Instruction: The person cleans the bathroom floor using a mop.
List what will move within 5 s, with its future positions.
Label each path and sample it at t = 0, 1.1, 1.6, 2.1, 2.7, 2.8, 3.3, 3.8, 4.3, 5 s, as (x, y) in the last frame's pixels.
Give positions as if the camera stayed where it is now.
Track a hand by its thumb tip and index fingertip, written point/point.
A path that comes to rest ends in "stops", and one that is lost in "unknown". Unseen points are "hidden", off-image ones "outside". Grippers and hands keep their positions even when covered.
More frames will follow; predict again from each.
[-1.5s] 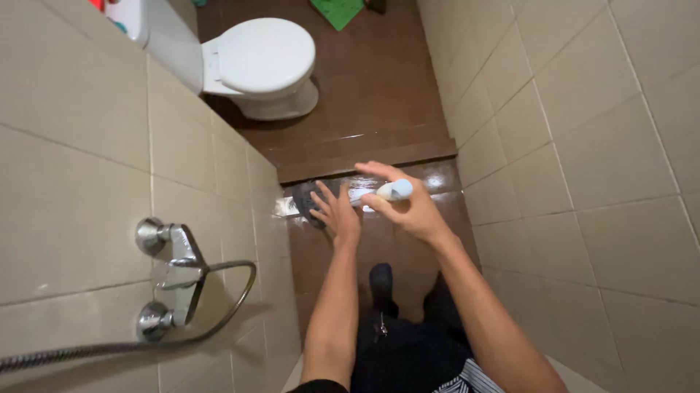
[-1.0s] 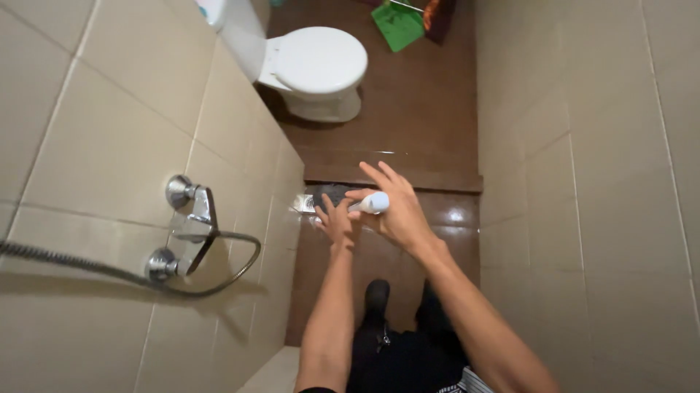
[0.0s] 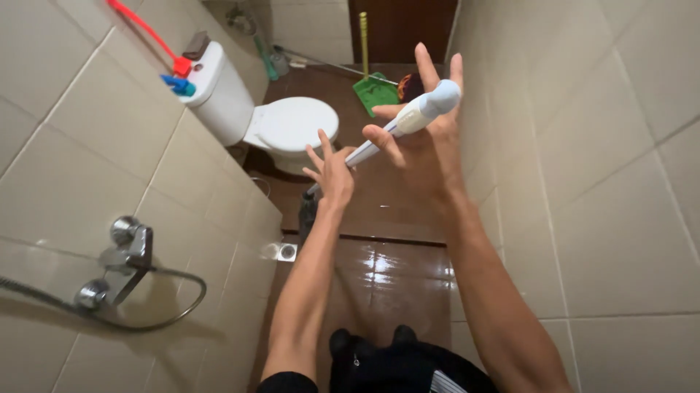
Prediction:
mop with pale blue handle and gray head: (352, 159) (412, 152) (410, 165) (405, 168) (405, 190) (404, 189) (405, 167) (411, 122) (408, 104) (402, 142)
left hand: (349, 167)/(359, 150) (428, 164)/(425, 148) (422, 181)/(426, 166) (426, 185)/(428, 173) (424, 206)/(427, 190) (421, 207)/(425, 191) (419, 192)/(416, 177) (422, 148)/(421, 139) (418, 131)/(416, 124) (418, 171)/(415, 169)
right hand: (363, 132)/(380, 116) (398, 125)/(409, 120) (401, 159)/(412, 152) (397, 160)/(410, 149) (397, 197)/(401, 184) (395, 199)/(396, 185) (389, 193)/(394, 174) (398, 140)/(406, 126) (392, 110)/(407, 99) (386, 154)/(396, 148)

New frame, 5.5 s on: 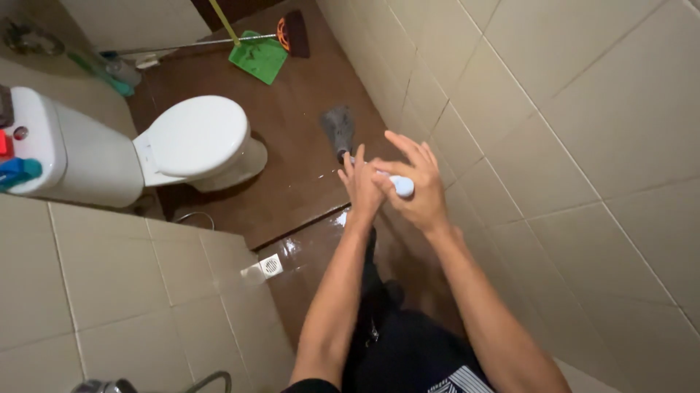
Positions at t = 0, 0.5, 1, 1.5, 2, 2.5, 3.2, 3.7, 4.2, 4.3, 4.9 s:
mop with pale blue handle and gray head: (362, 167) (365, 155) (358, 130) (333, 76) (310, 39) (304, 46) (328, 98) (348, 136) (333, 110) (329, 101) (297, 53)
left hand: (390, 174)/(385, 165) (392, 159)/(382, 159) (378, 137)/(373, 131) (355, 101)/(351, 90) (333, 71)/(329, 61) (332, 68)/(323, 68) (359, 111)/(351, 113) (378, 140)/(365, 123) (358, 121)/(344, 107) (354, 113)/(341, 101) (321, 80)/(313, 70)
right hand: (376, 179)/(378, 165) (374, 180)/(378, 162) (367, 147)/(365, 135) (342, 90)/(341, 84) (313, 45)/(314, 41) (307, 61)/(309, 43) (337, 115)/(343, 76) (364, 130)/(356, 118) (344, 124)/(335, 111) (337, 112)/(328, 100) (300, 61)/(293, 51)

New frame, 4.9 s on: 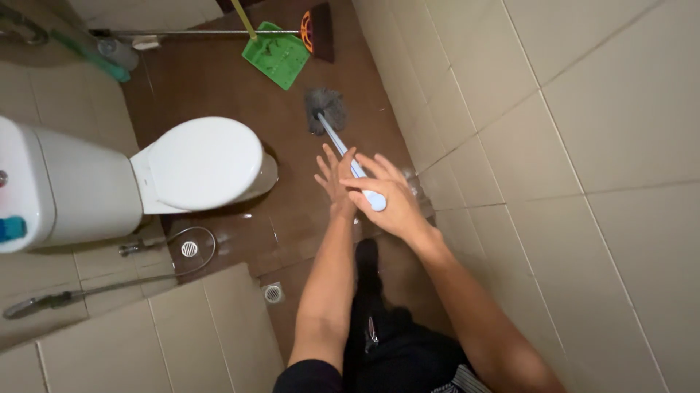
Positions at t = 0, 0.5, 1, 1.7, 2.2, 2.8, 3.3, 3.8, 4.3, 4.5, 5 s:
mop with pale blue handle and gray head: (342, 151) (333, 135) (345, 183) (388, 300) (385, 292) (370, 225) (331, 166) (317, 157) (339, 213) (354, 245) (379, 316)
left hand: (362, 164)/(352, 146) (357, 147)/(344, 137) (372, 189)/(365, 180) (406, 277)/(398, 264) (404, 263)/(393, 253) (386, 211)/(380, 207) (354, 172)/(348, 168) (344, 167)/(331, 158) (367, 213)/(358, 206) (380, 239)/(371, 232) (400, 286)/(388, 279)
right hand: (353, 197)/(345, 181) (341, 181)/(336, 160) (368, 237)/(365, 207) (416, 362)/(410, 334) (403, 371)/(397, 338) (388, 265)/(380, 243) (343, 211)/(341, 196) (327, 207)/(327, 187) (365, 269)/(363, 243) (384, 308)/(381, 280) (415, 381)/(413, 346)

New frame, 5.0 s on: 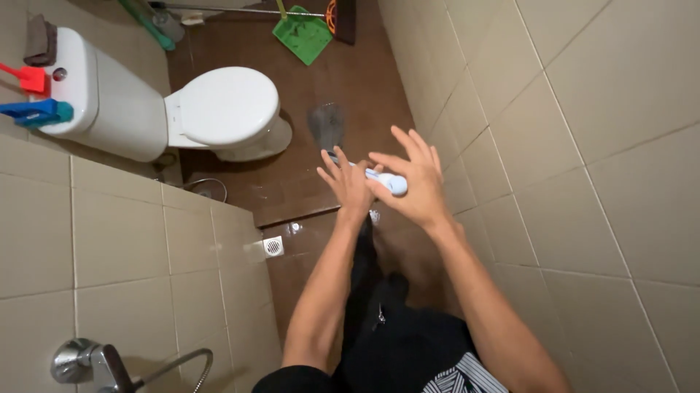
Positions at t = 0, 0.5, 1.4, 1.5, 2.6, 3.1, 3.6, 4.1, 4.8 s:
mop with pale blue handle and gray head: (353, 167) (348, 137) (313, 76) (309, 72) (324, 117) (355, 164) (354, 158) (344, 127) (305, 78)
left hand: (379, 167)/(370, 165) (369, 141)/(361, 135) (332, 99)/(329, 93) (330, 95)/(324, 88) (355, 126)/(344, 124) (377, 171)/(370, 153) (371, 157)/(366, 145) (366, 131)/(361, 122) (331, 95)/(327, 95)
right hand: (371, 185)/(373, 157) (357, 158)/(357, 142) (317, 85)/(319, 82) (315, 83)/(315, 79) (342, 138)/(340, 118) (371, 170)/(369, 154) (359, 168)/(357, 146) (355, 126)/(350, 104) (310, 87)/(307, 70)

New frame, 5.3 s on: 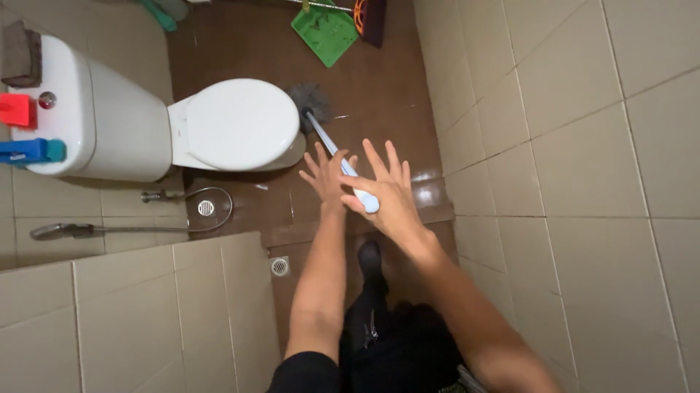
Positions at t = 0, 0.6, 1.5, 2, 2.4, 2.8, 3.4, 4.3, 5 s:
mop with pale blue handle and gray head: (334, 152) (351, 190) (407, 309) (402, 290) (400, 264) (394, 221) (365, 142) (348, 117) (374, 201)
left hand: (355, 160)/(345, 152) (377, 187)/(363, 178) (430, 285)/(422, 268) (418, 260)/(408, 244) (416, 252)/(412, 239) (407, 215)/(401, 203) (381, 160)/(370, 146) (370, 139)/(357, 124) (397, 204)/(383, 190)
right hand: (344, 204)/(341, 181) (367, 248)/(360, 219) (420, 368)/(412, 341) (415, 360)/(410, 329) (416, 328)/(412, 304) (408, 276)/(407, 256) (369, 197)/(369, 180) (348, 168)/(352, 151) (376, 269)/(378, 247)

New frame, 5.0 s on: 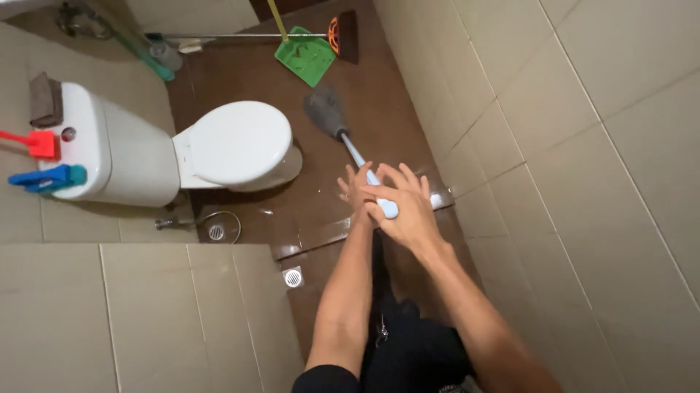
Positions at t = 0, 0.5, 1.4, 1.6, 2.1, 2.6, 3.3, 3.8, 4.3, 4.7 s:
mop with pale blue handle and gray head: (360, 163) (413, 216) (416, 214) (418, 194) (397, 128) (376, 82) (388, 94) (419, 161) (426, 233) (423, 230)
left hand: (385, 171)/(371, 163) (439, 210)/(429, 203) (430, 218)/(418, 198) (429, 194)/(427, 183) (412, 139)/(405, 132) (394, 105)/(383, 96) (410, 112)/(394, 98) (444, 171)/(423, 151) (451, 235)/(444, 221) (445, 223)/(437, 202)
right hand: (366, 210)/(365, 191) (428, 252)/(425, 227) (428, 243)/(432, 218) (435, 209)/(439, 187) (405, 137)/(408, 118) (375, 101)/(381, 82) (388, 121)/(389, 98) (423, 202)/(429, 182) (437, 263)/(438, 247) (432, 266)/(433, 244)

